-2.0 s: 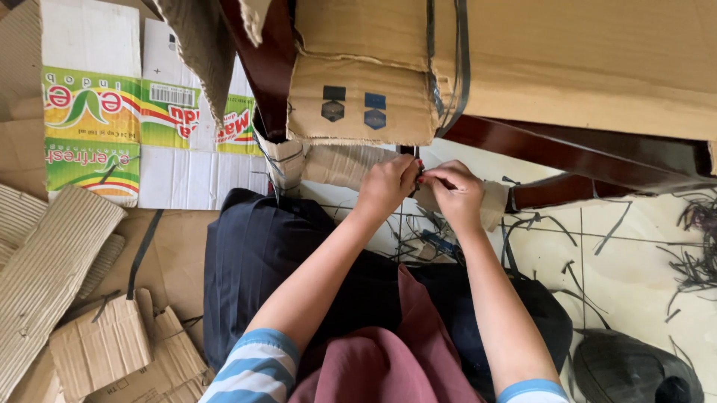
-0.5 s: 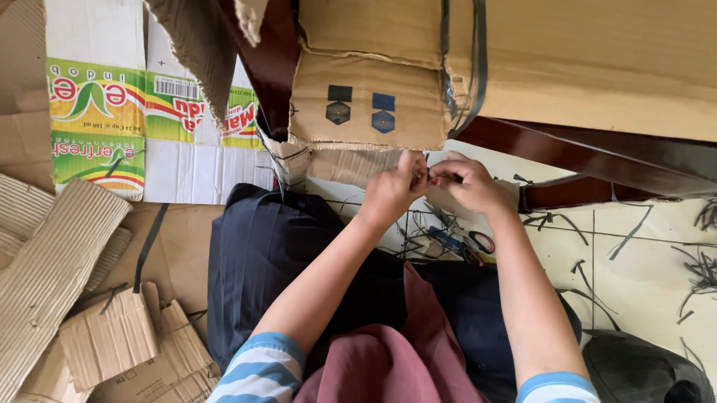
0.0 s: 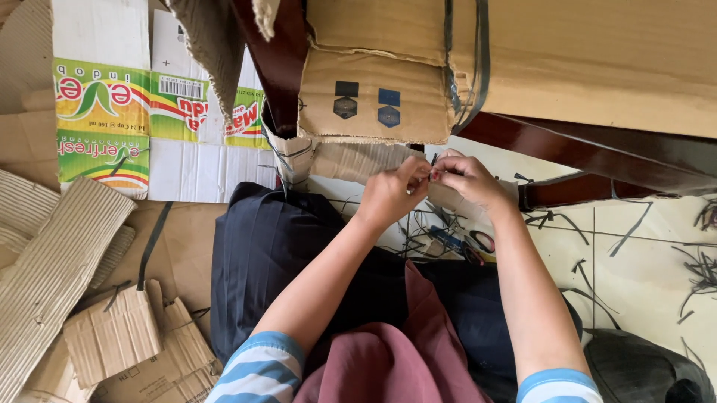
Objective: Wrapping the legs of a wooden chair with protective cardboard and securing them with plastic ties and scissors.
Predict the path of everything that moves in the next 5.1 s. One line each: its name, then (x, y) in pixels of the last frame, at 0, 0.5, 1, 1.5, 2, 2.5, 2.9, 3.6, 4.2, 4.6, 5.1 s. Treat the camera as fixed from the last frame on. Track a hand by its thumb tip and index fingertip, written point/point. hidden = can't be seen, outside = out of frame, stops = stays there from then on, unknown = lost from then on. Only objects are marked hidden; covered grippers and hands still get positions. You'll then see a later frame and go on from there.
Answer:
black-handled scissors: (476, 240) (476, 240) (476, 240) (476, 240) (476, 240) (478, 235) (434, 241) (463, 241) (457, 242) stops
left hand: (428, 182)/(423, 168) (416, 177)/(427, 156) (417, 197)/(415, 180) (393, 286)/(394, 286) (401, 286)/(400, 288) (400, 295)/(399, 291) (401, 297)/(396, 290) (407, 336)/(404, 330) (410, 336)/(408, 331) (417, 330)/(412, 323) (408, 305)/(408, 309)
right hand: (433, 179)/(434, 181) (436, 176)/(435, 174) (444, 162)/(443, 158) (463, 270)/(462, 262) (474, 248)/(476, 244) (444, 230)/(458, 218) (433, 225)/(433, 225) (477, 250)/(486, 231) (474, 236)/(476, 231) (517, 248)/(527, 234) (496, 258)/(500, 248)

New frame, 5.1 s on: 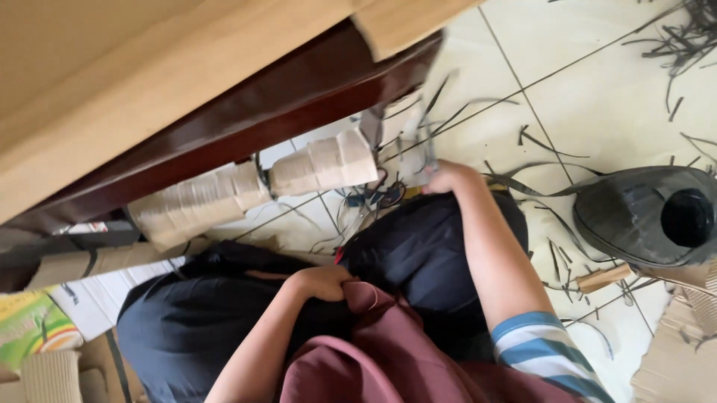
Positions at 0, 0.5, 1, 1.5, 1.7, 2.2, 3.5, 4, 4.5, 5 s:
black-handled scissors: (383, 198) (381, 196) (378, 193) (376, 191) (374, 186) (366, 201) (404, 250) (403, 249) (407, 252) (398, 251)
black plastic strip: (423, 157) (361, 224) (299, 222) (262, 226) (248, 242) (218, 237) (233, 240) (246, 228) (297, 213) (271, 202)
left hand: (339, 296)/(352, 294) (354, 247)/(355, 223) (287, 214)/(306, 210) (262, 213)/(278, 209) (249, 225)/(256, 218) (226, 218)/(226, 211) (197, 224)/(183, 211) (245, 243)/(246, 260) (358, 210)/(374, 219) (327, 203)/(341, 205)
right hand: (421, 189)/(428, 174) (374, 219)/(363, 216) (342, 207)/(332, 205) (380, 204)/(370, 189) (374, 190)/(370, 182) (362, 212)/(359, 204) (421, 262)/(385, 292) (410, 263)/(385, 285) (413, 271)/(391, 294) (418, 265)/(386, 291)

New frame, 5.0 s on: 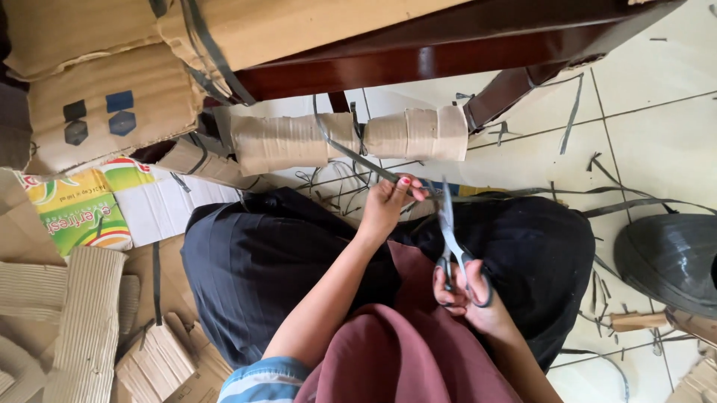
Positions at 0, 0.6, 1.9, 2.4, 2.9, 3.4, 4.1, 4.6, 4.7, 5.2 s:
black plastic strip: (364, 162) (364, 162) (363, 174) (369, 177) (370, 181) (377, 187) (389, 186) (391, 188) (394, 186) (426, 183)
black plastic strip: hidden hidden hidden hidden hidden hidden hidden hidden (380, 212) (342, 184)
left hand: (406, 180)/(418, 185) (402, 181)/(413, 188) (367, 201)/(372, 195) (368, 206)/(371, 201) (371, 211)/(372, 203) (371, 211)/(374, 202) (378, 220)/(382, 203) (380, 217)/(383, 200) (375, 212)/(378, 194) (341, 193)/(337, 186)
right hand: (485, 259)/(440, 279) (472, 255)/(446, 284) (385, 204)/(385, 197) (382, 210)/(388, 201) (390, 211)/(385, 204) (396, 208)/(395, 204) (396, 205)/(392, 208) (392, 208)/(392, 212) (398, 207)/(397, 210) (440, 188)/(435, 189)

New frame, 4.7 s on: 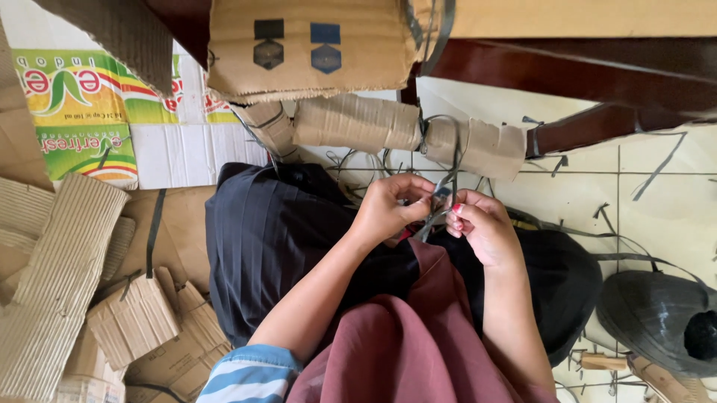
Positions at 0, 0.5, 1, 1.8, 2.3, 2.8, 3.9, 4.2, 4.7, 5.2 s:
black plastic strip: (453, 185) (476, 189) (528, 232) (550, 195) (433, 142) (351, 109) (318, 136) (332, 147) (329, 150) (323, 153)
black plastic strip: (431, 207) (400, 171) (375, 195) (354, 188) hidden hidden hidden hidden hidden hidden
left hand: (426, 206)/(432, 189) (397, 180)/(394, 172) (352, 189)/(349, 195) (374, 220)/(370, 210) (395, 216)/(397, 195) (365, 158)/(377, 168) (323, 152)/(333, 149) (338, 173)/(333, 177) (341, 168)/(296, 154) (333, 165)/(330, 163)
right hand: (453, 207)/(449, 209) (489, 197)/(485, 197) (589, 228)/(586, 236) (567, 192)/(575, 178) (478, 94)/(475, 82) (344, 123)/(352, 119) (318, 128)/(305, 110) (317, 112)/(323, 112) (308, 114)/(315, 108) (304, 122)/(312, 108)

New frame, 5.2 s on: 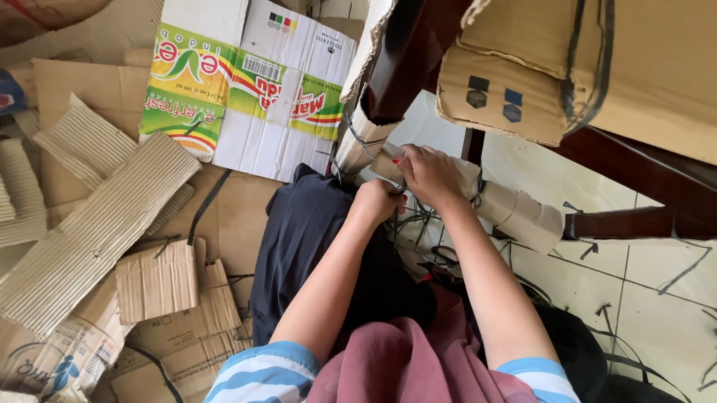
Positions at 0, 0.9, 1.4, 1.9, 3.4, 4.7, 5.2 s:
black plastic strip: (399, 188) (405, 189) (417, 192) (415, 171) (412, 166) (416, 152) (411, 157)
left hand: (404, 201)/(398, 198) (401, 204)/(395, 198) (388, 214)/(393, 220) (410, 179)/(411, 170) (408, 178)/(402, 161) (414, 164)/(406, 155) (410, 160)/(406, 165)
right hand: (398, 159)/(403, 150) (414, 176)/(407, 177) (418, 173)/(412, 174) (422, 177)/(415, 178) (419, 171)/(417, 177) (432, 153)/(429, 158) (417, 151)/(413, 150)

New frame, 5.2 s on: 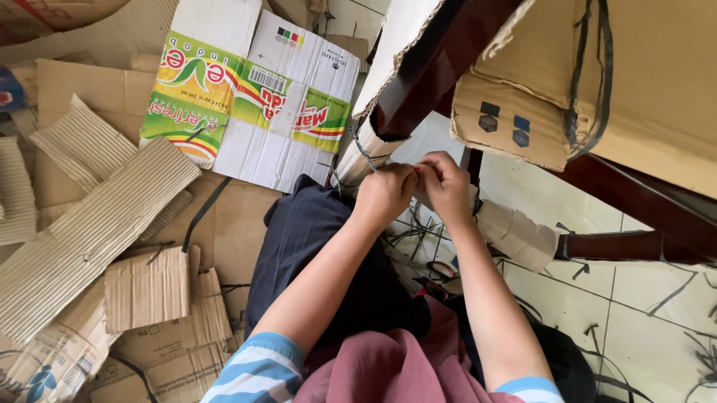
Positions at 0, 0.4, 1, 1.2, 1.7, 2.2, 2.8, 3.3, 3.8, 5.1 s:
black plastic strip: (414, 170) (411, 172) (411, 174) (411, 174) (408, 176) (412, 174) (409, 180) (428, 194) stops
black plastic strip: hidden hidden hidden hidden hidden hidden hidden hidden (418, 278) (447, 257)
left hand: (413, 173)/(409, 177) (405, 167)/(400, 170) (403, 167)/(398, 166) (406, 171)/(400, 167) (408, 185)/(399, 169) (410, 183)/(409, 179) (397, 198)/(399, 198) (406, 240)/(407, 236) (407, 278)/(399, 275) (478, 271)/(472, 263)
right hand: (420, 164)/(417, 164) (418, 173)/(417, 171) (415, 180)/(412, 178) (416, 180)/(411, 178) (415, 183)/(412, 179) (418, 180)/(412, 177) (423, 166)/(418, 164) (473, 277)/(474, 272) (452, 277)/(450, 272) (474, 289)/(462, 286)

